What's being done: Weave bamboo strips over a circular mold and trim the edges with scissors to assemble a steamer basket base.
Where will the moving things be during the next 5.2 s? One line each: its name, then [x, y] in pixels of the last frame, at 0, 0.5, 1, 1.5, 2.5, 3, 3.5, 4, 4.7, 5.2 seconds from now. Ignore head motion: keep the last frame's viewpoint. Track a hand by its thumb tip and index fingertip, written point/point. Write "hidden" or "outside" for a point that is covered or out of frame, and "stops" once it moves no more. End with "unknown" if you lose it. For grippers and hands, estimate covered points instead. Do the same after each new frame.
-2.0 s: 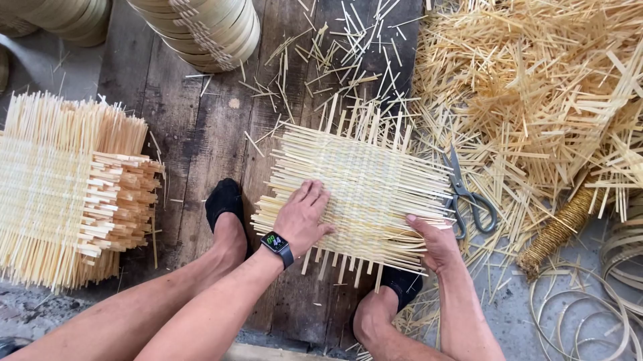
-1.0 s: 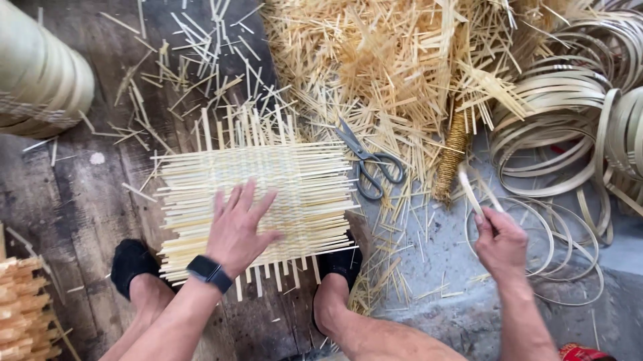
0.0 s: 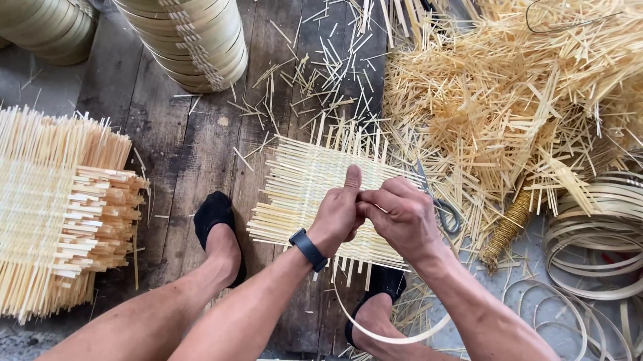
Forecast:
woven bamboo mat: [337, 196] [337, 196] [337, 196] [337, 196] [337, 196] [349, 192] [342, 206] [342, 218] [338, 196] [335, 207]
thin bamboo hoop: [394, 276] [359, 208] [339, 197] [330, 206] [331, 202] [340, 204] [332, 221] [332, 226] [318, 200] [318, 209]
gray metal scissors: [438, 205] [438, 205] [438, 205] [438, 205] [438, 205] [438, 205] [438, 205] [438, 205] [407, 205] [396, 219]
left hand: [353, 167]/[353, 212] [308, 141]/[318, 157] [289, 157]/[294, 162] [288, 192]/[287, 187] [292, 190]/[287, 187] [344, 171]/[341, 164] [332, 180]/[330, 186] [343, 191]/[334, 176] [309, 225]/[308, 206] [322, 238]/[332, 196]
right hand: [362, 205]/[364, 197] [438, 166]/[424, 195] [384, 193]/[384, 190] [372, 205]/[376, 197] [372, 201]/[375, 197] [304, 255]/[314, 214] [346, 183]/[350, 169] [395, 178]/[385, 182] [407, 234]/[428, 217] [391, 248]/[389, 236]

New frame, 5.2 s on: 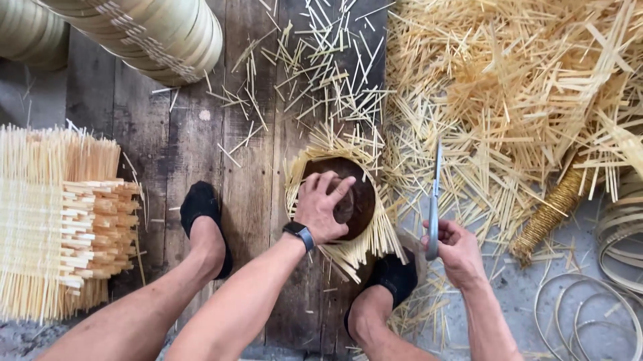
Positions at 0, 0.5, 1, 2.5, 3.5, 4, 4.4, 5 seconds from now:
woven bamboo mat: [340, 206] [336, 202] [338, 204] [322, 200] [331, 194] [332, 196] [336, 200] [335, 208]
thin bamboo hoop: [336, 197] [335, 195] [335, 197] [330, 198] [334, 202] [335, 203] [334, 206] [333, 209]
gray metal scissors: [434, 206] [392, 216] [393, 205] [402, 197] [395, 188] [403, 192] [408, 193] [414, 198]
left hand: [340, 229]/[350, 182] [348, 220]/[336, 168] [355, 218]/[339, 171] [349, 223]/[342, 180] [352, 224]/[334, 174] [347, 229]/[351, 183] [344, 234]/[352, 184] [342, 237]/[357, 195]
right hand: [425, 241]/[425, 224] [380, 241]/[381, 238] [395, 229]/[420, 215] [417, 205]/[423, 204] [409, 207]/[420, 190] [414, 200]/[421, 199] [414, 200]/[421, 193] [412, 205]/[427, 195]

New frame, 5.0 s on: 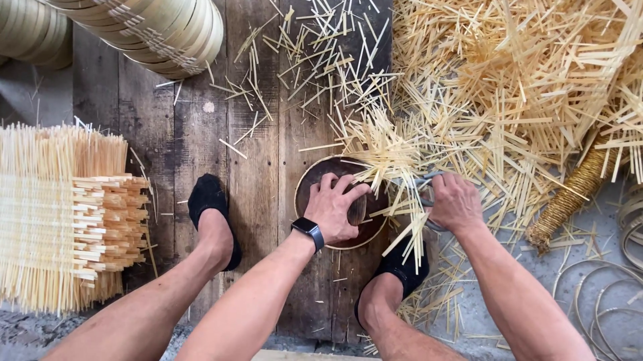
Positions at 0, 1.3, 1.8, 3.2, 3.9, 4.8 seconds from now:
woven bamboo mat: [344, 201] hidden hidden hidden hidden [346, 180]
thin bamboo hoop: [342, 203] [346, 210] [352, 218] [346, 212] [350, 203] [349, 184]
round dark wooden mold: [342, 203] [346, 210] [352, 218] [346, 212] [350, 203] [359, 193]
gray metal scissors: [424, 189] [445, 205] [496, 260] [487, 165] stops
left hand: [352, 230]/[366, 187] [372, 221]/[349, 187] [354, 186]/[344, 164] [321, 166]/[321, 166] [315, 220]/[321, 217] [329, 194]/[329, 175]
right hand: [423, 196]/[438, 184] [441, 219]/[459, 207] [485, 283]/[502, 286] [388, 220]/[397, 217] [385, 227]/[380, 227] [365, 197]/[390, 184]

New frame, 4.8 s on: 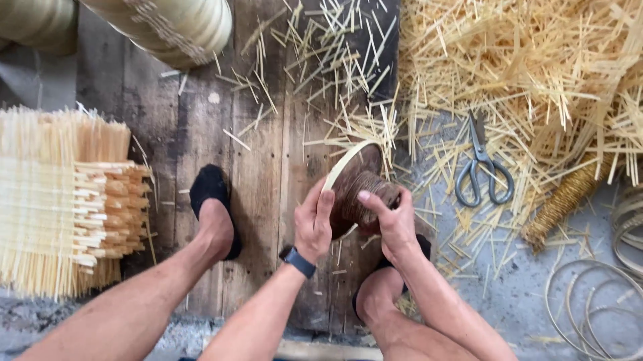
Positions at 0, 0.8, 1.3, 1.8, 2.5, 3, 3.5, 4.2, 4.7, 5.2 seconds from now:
woven bamboo mat: [347, 178] [320, 186] [334, 139] hidden hidden hidden hidden hidden hidden hidden
thin bamboo hoop: [350, 183] [320, 186] [334, 139] hidden hidden hidden hidden hidden hidden hidden
round dark wooden mold: [359, 193] [445, 212] [423, 223] [386, 225] [381, 217] [371, 193] [375, 182] [379, 178] [377, 174] [370, 172]
woven bamboo mat: hidden hidden hidden hidden hidden hidden [39, 212] [79, 156] [71, 168] [55, 163]
stack of woven bamboo mats: [60, 203] [60, 203] [60, 203] [60, 203] [60, 203] [60, 203] [26, 223] [66, 175] [69, 183] [92, 174]
left hand: [329, 192]/[329, 174] [291, 146]/[287, 154] [311, 184]/[324, 174] outside unknown
right hand: [365, 196]/[389, 184] [487, 222]/[456, 207] [459, 230]/[434, 220] [418, 229]/[396, 225] [419, 217]/[394, 213] [420, 199]/[412, 194] [395, 214]/[394, 201] [400, 213]/[392, 209] [400, 208]/[392, 205] [398, 210]/[391, 214]

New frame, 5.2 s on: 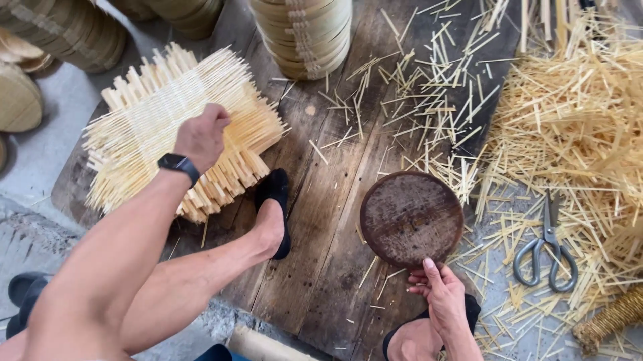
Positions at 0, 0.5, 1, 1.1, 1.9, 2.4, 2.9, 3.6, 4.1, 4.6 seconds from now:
woven bamboo mat: [181, 125] [397, 219] [404, 220] [406, 220] [413, 216] stops
thin bamboo hoop: hidden hidden hidden hidden outside outside [556, 296] [454, 253] [436, 253] [410, 227]
left hand: [228, 116]/[225, 117] [417, 288]/[433, 280] [367, 229]/[355, 200] [370, 230]/[357, 202] [387, 263]/[411, 234] [396, 266]/[418, 230] [495, 219]/[497, 223] [417, 180]/[413, 208] [414, 183]/[403, 197] [369, 192]/[369, 187]
right hand: [429, 260]/[420, 262] [483, 260]/[453, 248] [454, 260]/[448, 251] [450, 255]/[446, 245] [489, 271]/[490, 266] outside [575, 254]/[572, 235] [501, 204]/[495, 205] [502, 226]/[494, 254] [454, 234]/[459, 229]

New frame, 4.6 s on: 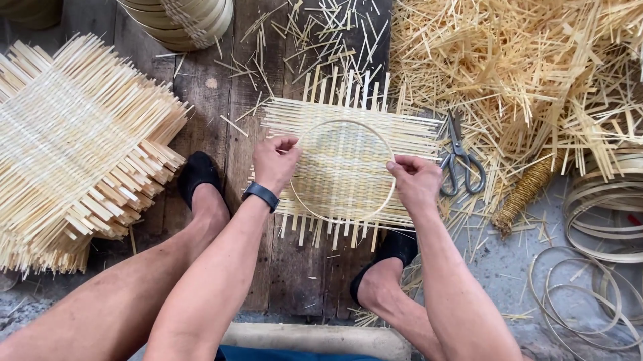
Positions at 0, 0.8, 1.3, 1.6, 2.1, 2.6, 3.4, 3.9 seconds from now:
woven bamboo mat: [347, 162] [347, 162] [347, 162] [347, 162] [359, 139] [345, 160] [369, 118] [339, 146]
thin bamboo hoop: [342, 171] [343, 165] [343, 171] [343, 173] [354, 144] [344, 152] [370, 117] [344, 135]
left hand: [299, 147]/[298, 141] [298, 157]/[293, 151] [297, 160]/[293, 156] [302, 161]/[295, 155] [349, 113]/[351, 110] [344, 121]/[344, 127] [373, 115]/[356, 106] [322, 177]/[316, 154]
right hand: [392, 164]/[396, 158] [389, 158]/[395, 155] [390, 160]/[397, 158] [382, 167]/[392, 159] [316, 203]/[325, 161] [359, 125]/[357, 129] [520, 174]/[523, 174] [448, 181]/[470, 168]

